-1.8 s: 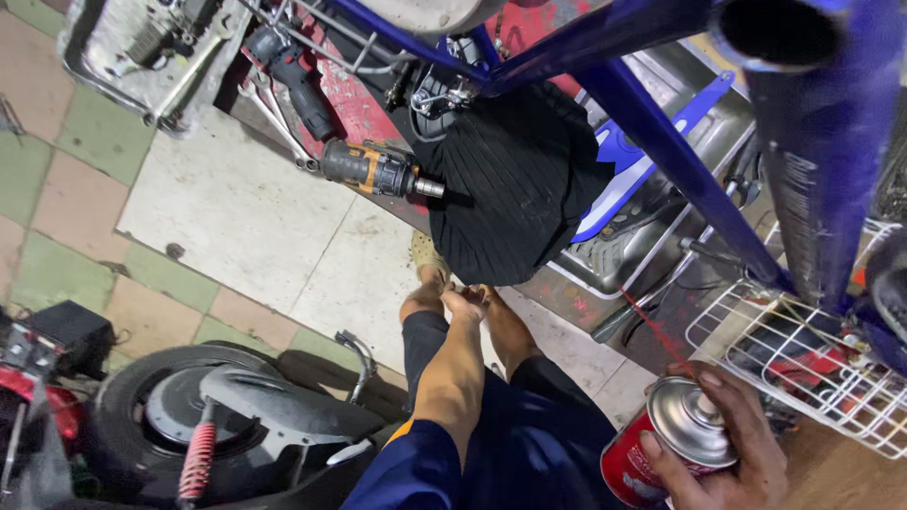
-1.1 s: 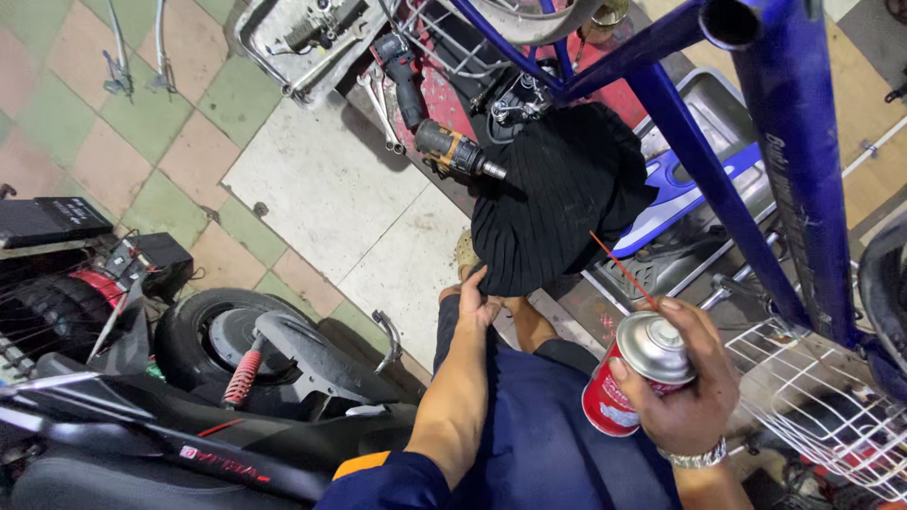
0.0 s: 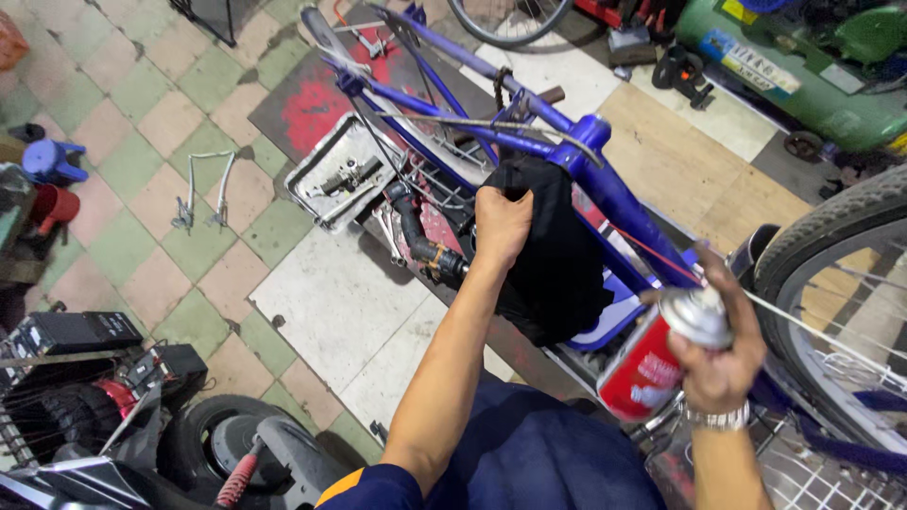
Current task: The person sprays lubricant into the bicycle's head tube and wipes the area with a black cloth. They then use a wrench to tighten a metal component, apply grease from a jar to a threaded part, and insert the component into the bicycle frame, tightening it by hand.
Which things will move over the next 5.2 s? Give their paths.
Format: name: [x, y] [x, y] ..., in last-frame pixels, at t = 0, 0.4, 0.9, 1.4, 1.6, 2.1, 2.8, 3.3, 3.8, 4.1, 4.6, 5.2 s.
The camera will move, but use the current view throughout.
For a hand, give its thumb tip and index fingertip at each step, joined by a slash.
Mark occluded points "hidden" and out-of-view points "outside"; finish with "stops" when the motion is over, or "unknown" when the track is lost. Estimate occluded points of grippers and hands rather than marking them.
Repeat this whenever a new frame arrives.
red spray can with straw: [658, 357] [634, 326] [632, 337] [620, 331] [618, 332] [624, 322] [618, 332] [610, 332] [612, 328] [612, 328] [608, 327] [606, 318]
black cloth: [553, 255] [539, 272] [541, 275] [539, 269] [541, 268] [534, 265] [533, 262] [541, 264] [538, 258] [544, 256] [541, 255] [540, 245]
left hand: [535, 182]/[536, 175] [536, 192]/[533, 175] [542, 182]/[533, 184] [542, 191]/[550, 199] [550, 192]/[562, 201] [548, 187]/[531, 195] [534, 188]/[520, 192] [541, 195]/[554, 202] [497, 206]/[518, 198] [505, 180]/[520, 187] [544, 209]/[548, 206] [563, 214]/[545, 200]
right hand: [671, 337]/[710, 272] [646, 291]/[640, 232] [627, 304]/[621, 249] [611, 299]/[616, 247] [609, 299]/[614, 248] [615, 291]/[622, 243] [610, 300]/[616, 250] [596, 297]/[607, 251] [604, 296]/[609, 248] [605, 295]/[611, 250] [593, 302]/[600, 256] [584, 298]/[593, 252]

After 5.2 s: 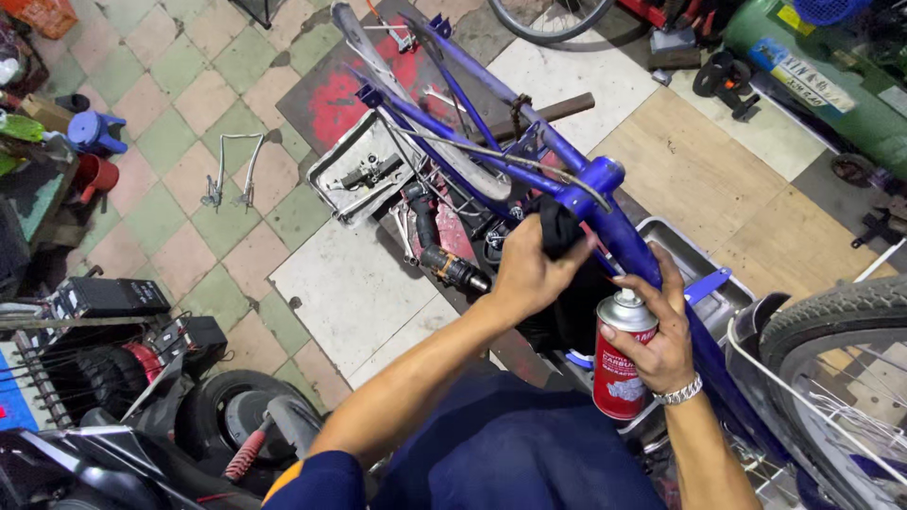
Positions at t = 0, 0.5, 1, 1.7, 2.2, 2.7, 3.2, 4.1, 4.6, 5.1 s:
red spray can with straw: [624, 356] [624, 361] [621, 354] [622, 338] [616, 333] [609, 320] [607, 312] [648, 370] [645, 449] [535, 378]
black cloth: [564, 283] [576, 281] [554, 290] [549, 283] [555, 261] [544, 245] [542, 240] [563, 305] [583, 333] [572, 332]
left hand: [589, 249]/[572, 231] [552, 218]/[571, 213] [546, 243]/[553, 229] [537, 244]/[537, 229] [529, 232]/[556, 218] [544, 233]/[538, 190] [563, 190]/[543, 181] [533, 295]/[533, 312] [577, 332]/[580, 341] [488, 378]/[494, 379]
right hand: [603, 332]/[616, 287] [602, 328]/[618, 282] [594, 325]/[609, 281] [589, 311]/[609, 266] [594, 310]/[608, 265] [603, 308]/[622, 263] [598, 299]/[616, 256] [617, 382]/[683, 329] [628, 449]/[672, 446] [528, 398]/[547, 369]

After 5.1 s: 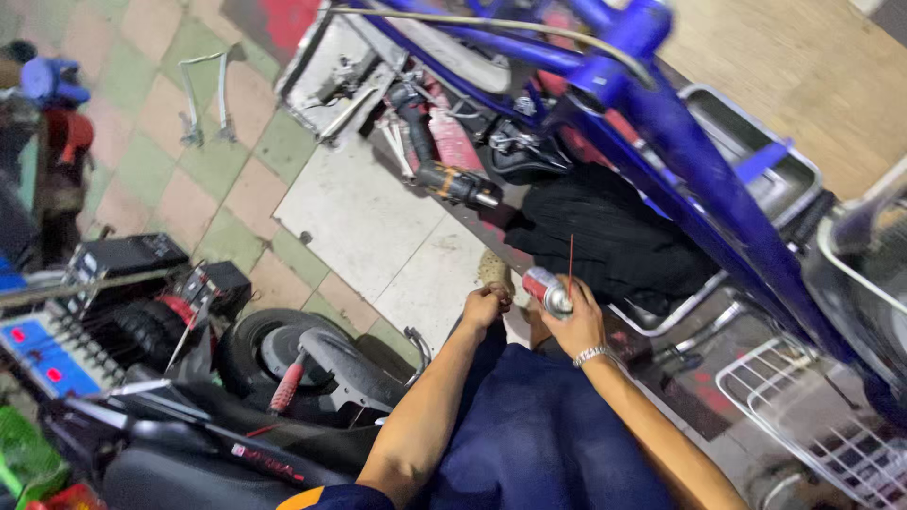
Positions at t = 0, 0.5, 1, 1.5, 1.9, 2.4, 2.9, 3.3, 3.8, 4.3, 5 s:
red spray can with straw: [547, 290] [499, 223] [500, 210] [486, 198] stops
metal spindle with bearing: hidden hidden hidden hidden hidden hidden [414, 141] [331, 130] [351, 212] [446, 289] [447, 288]
left hand: [504, 289]/[511, 288] [428, 280]/[435, 278] [362, 232]/[370, 233] [375, 201]/[380, 207] [431, 140]/[430, 141] [462, 149]/[459, 151] [404, 153]/[399, 162] [291, 151]/[298, 150] [277, 228]/[279, 208] [388, 321]/[386, 297] [404, 310]/[414, 313]
right hand: [545, 307]/[562, 275] [489, 234]/[518, 212] [475, 227]/[526, 218] [417, 233]/[419, 248] [455, 279]/[458, 282] [418, 310]/[423, 317] [426, 261]/[432, 265] [410, 126]/[403, 124] [425, 185]/[436, 213] [524, 251]/[518, 260] [500, 253]/[493, 270]

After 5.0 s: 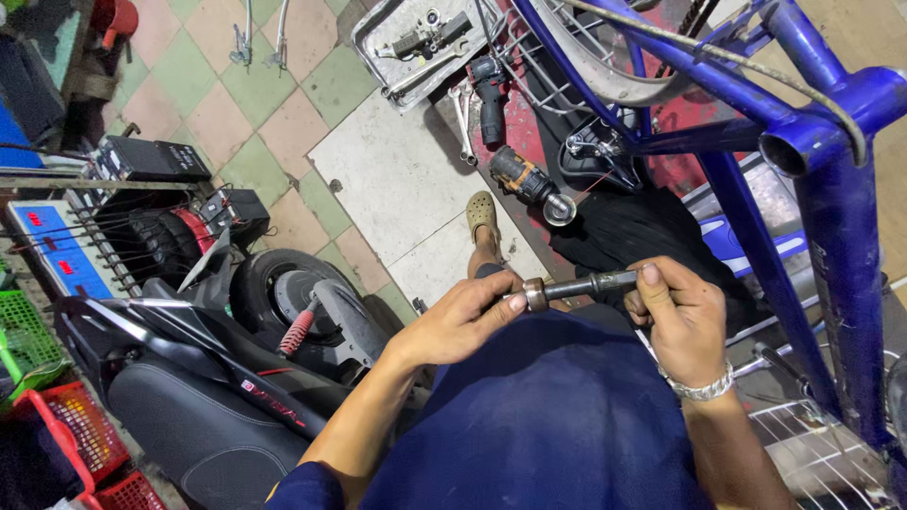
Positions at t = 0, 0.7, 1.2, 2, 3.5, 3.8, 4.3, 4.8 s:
red spray can with straw: [557, 208] [557, 208] [600, 212] [524, 360] [510, 354] stops
metal spindle with bearing: [570, 289] [515, 262] [509, 250] [496, 233] [497, 243] [495, 241] [498, 246] [500, 251]
left hand: [524, 301]/[521, 306] [482, 280]/[485, 295] [478, 271]/[488, 279] [467, 250]/[474, 261] [470, 259]/[474, 257] [469, 254]/[474, 256] [472, 258]/[475, 259] [474, 265]/[472, 261]
right hand: [644, 266]/[621, 282] [569, 248]/[593, 227] [586, 219]/[621, 201] [503, 369]/[510, 314] [485, 356]/[493, 303] [487, 358]/[494, 306] [486, 355]/[496, 301] [487, 349]/[496, 294]

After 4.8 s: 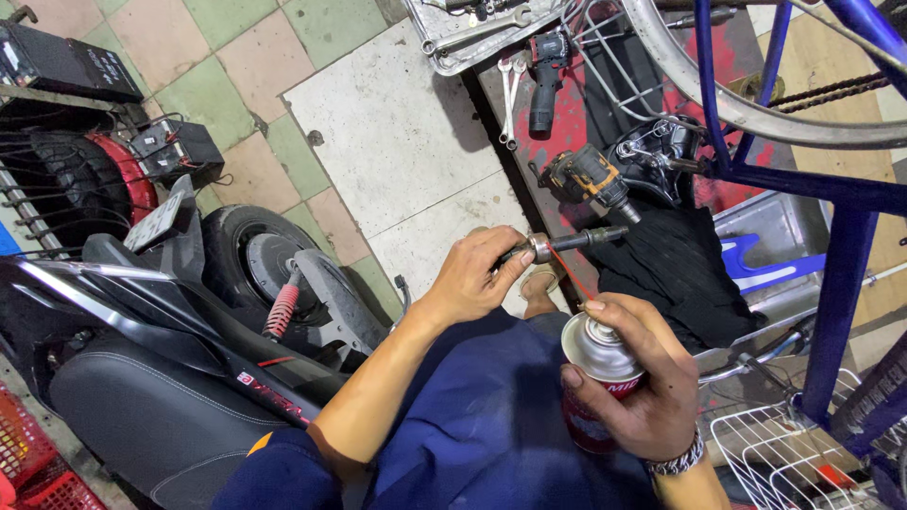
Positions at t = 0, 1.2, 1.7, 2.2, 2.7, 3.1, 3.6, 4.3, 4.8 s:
red spray can with straw: [601, 374] [598, 376] [598, 372] [596, 372] [599, 369] [599, 362] [578, 338] [576, 286] [597, 213]
metal spindle with bearing: [564, 244] [553, 219] [554, 221] [555, 220] [558, 227] [552, 232] [534, 192] [516, 180] [530, 180]
left hand: [530, 256]/[524, 251] [513, 224]/[517, 247] [519, 227]/[521, 250] [519, 226]/[522, 249] [525, 237]/[522, 243] [522, 246]/[513, 246] [487, 201]/[494, 228] [474, 195]/[479, 216] [500, 195]/[498, 204]
right hand: [562, 368]/[591, 301] [560, 372]/[586, 308] [559, 373]/[583, 308] [556, 374]/[579, 307] [559, 369]/[583, 302] [560, 365]/[584, 298] [540, 344]/[563, 277] [547, 298]/[597, 241] [588, 214]/[631, 211]

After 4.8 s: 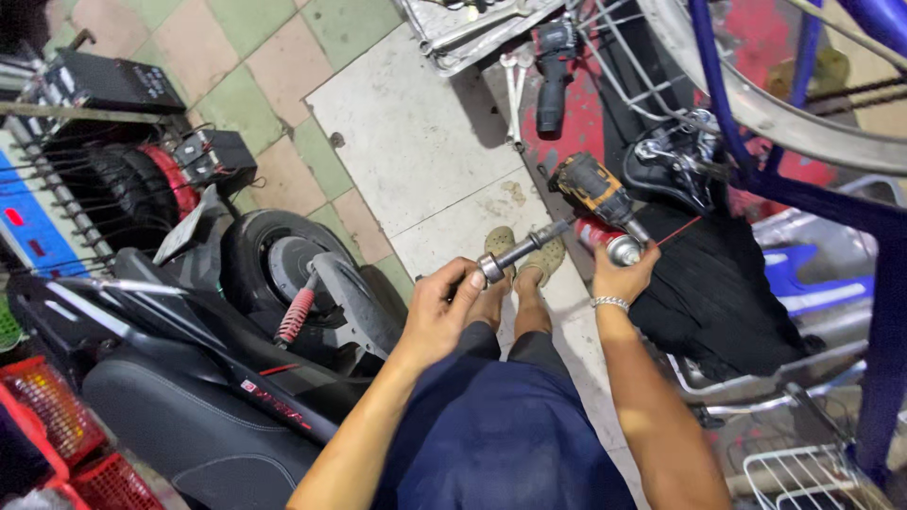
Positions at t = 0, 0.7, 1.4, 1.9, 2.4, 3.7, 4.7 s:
red spray can with straw: [608, 241] [609, 215] hidden hidden hidden hidden hidden
metal spindle with bearing: [513, 255] [425, 204] outside outside outside outside outside
left hand: [481, 276]/[484, 279] [391, 223]/[401, 239] [300, 12]/[314, 39] outside outside outside outside
right hand: [599, 242]/[645, 237] [587, 203]/[627, 196] [481, 173]/[492, 173] outside outside outside outside

